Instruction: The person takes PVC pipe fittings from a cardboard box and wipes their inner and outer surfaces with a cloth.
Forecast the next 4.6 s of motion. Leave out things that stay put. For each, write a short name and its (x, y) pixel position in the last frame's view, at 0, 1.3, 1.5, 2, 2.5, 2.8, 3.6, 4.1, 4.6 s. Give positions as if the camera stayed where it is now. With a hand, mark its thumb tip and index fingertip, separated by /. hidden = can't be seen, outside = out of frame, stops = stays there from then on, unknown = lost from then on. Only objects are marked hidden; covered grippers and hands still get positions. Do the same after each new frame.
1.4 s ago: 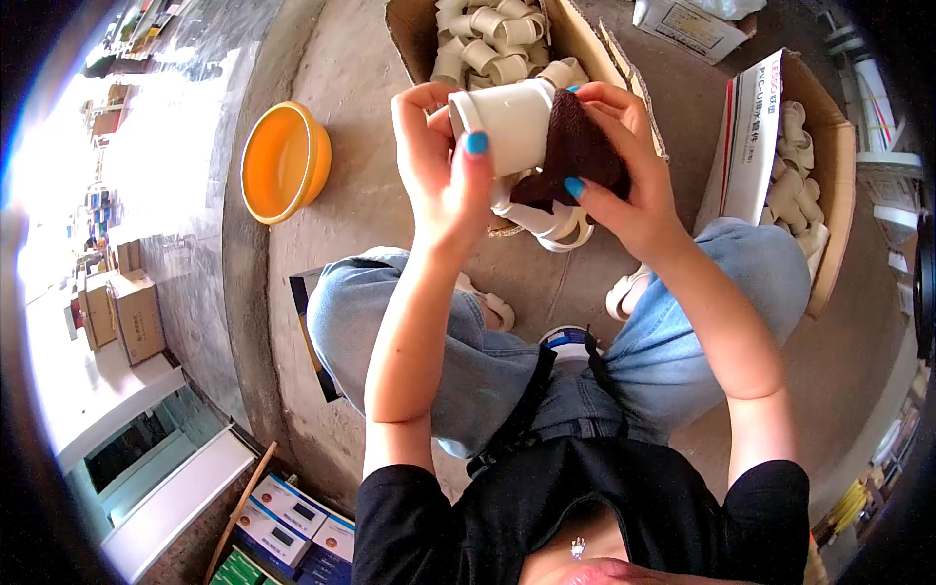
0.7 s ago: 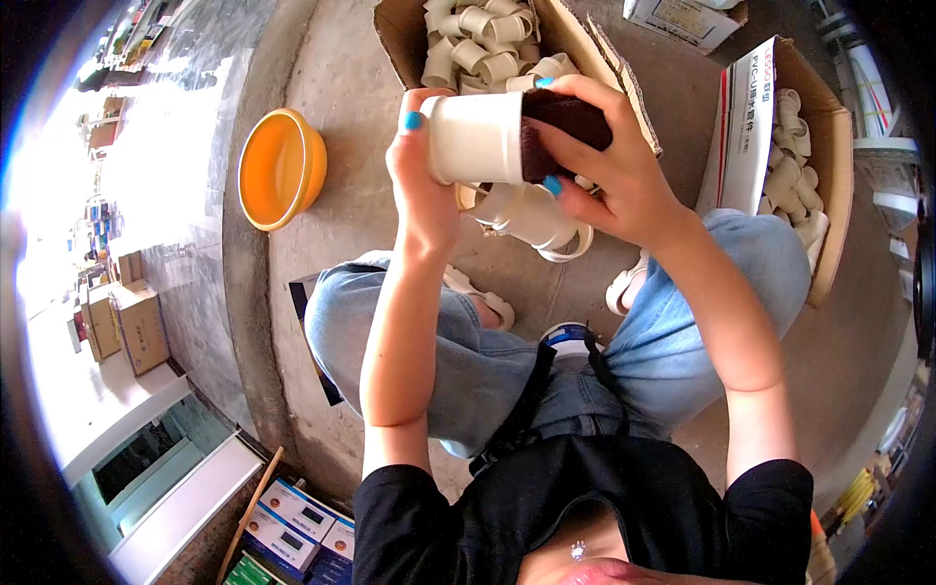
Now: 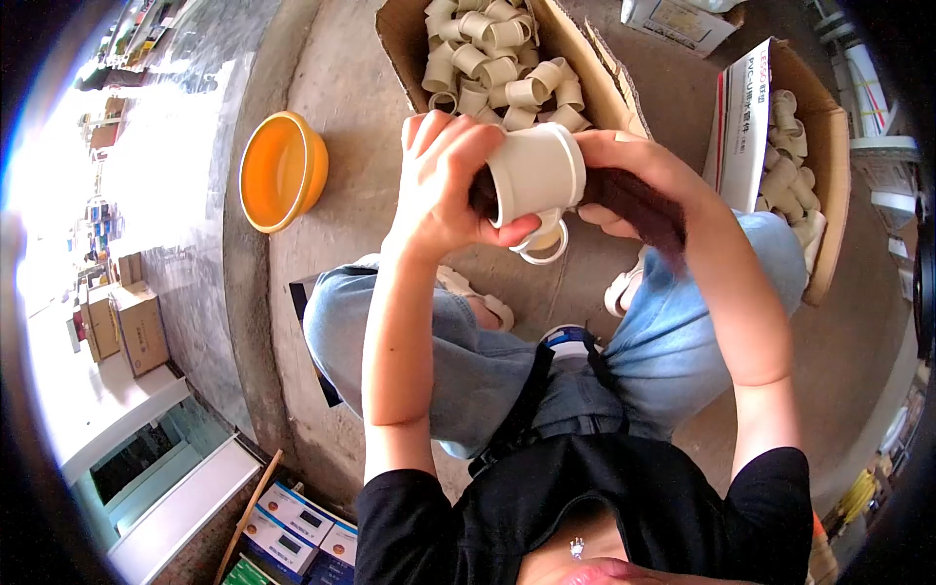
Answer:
bunch of white PVC pipe fittings: (537, 183) (491, 160) (495, 163) (505, 146) (510, 167) (516, 222) (526, 178) (541, 184) (553, 155)
dark brown cloth: (632, 202) (560, 168) (570, 182) (589, 141) (570, 159) (591, 109) (604, 141) (647, 147) (634, 160)
left hand: (543, 223)/(499, 130) (445, 124)/(469, 118) (486, 161)/(467, 115) (497, 155)/(471, 98) (442, 128)/(469, 121) (517, 178)/(441, 90) (546, 174)/(505, 94) (560, 169)/(513, 39) (555, 158)/(537, 65)
right hand: (575, 151)/(540, 158) (545, 194)/(533, 136) (540, 175)/(532, 165) (566, 138)/(552, 110) (547, 184)/(542, 120) (559, 120)/(522, 110) (582, 142)/(571, 104) (626, 86)/(610, 122) (624, 99)/(594, 122)

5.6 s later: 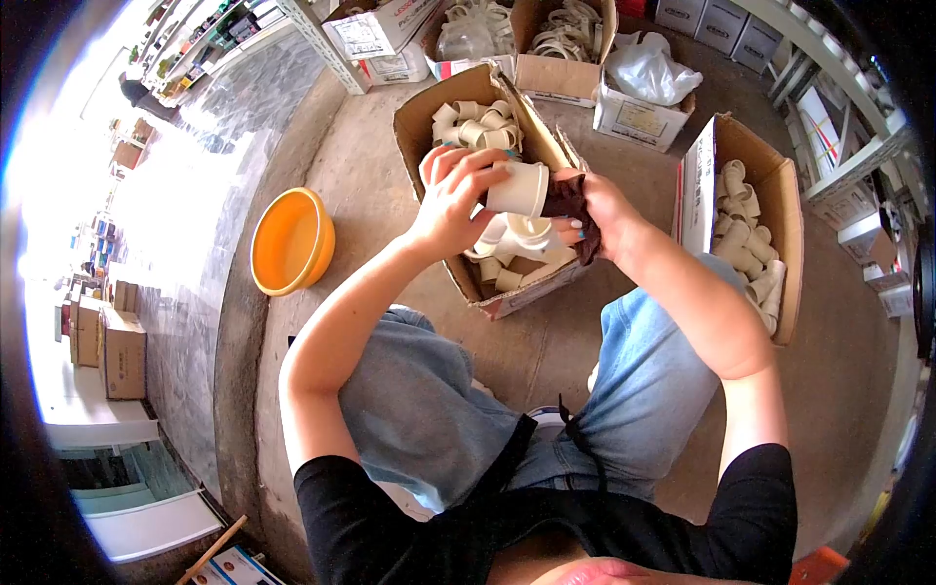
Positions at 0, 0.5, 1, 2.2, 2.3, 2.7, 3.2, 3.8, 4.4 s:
bunch of white PVC pipe fittings: (518, 214) (512, 217) (512, 227) (505, 244) (501, 243) (501, 243) (500, 228) (432, 194) (480, 197)
dark brown cloth: (570, 202) (552, 212) (567, 202) (527, 199) (527, 198) (535, 209) (554, 224) (602, 142) (560, 149)
left hand: (493, 204)/(508, 169) (502, 219)/(504, 172) (498, 207)/(510, 167) (483, 221)/(499, 202) (479, 215)/(493, 200) (491, 216)/(489, 199) (507, 236)/(496, 182) (429, 182)/(400, 139) (462, 176)/(437, 127)
right hand: (555, 172)/(554, 190) (542, 184)/(537, 204) (554, 172)/(551, 190) (545, 208)/(509, 174) (543, 214)/(511, 181) (536, 223)/(519, 184) (533, 192)/(531, 190) (608, 139)/(591, 148) (517, 238)/(526, 174)

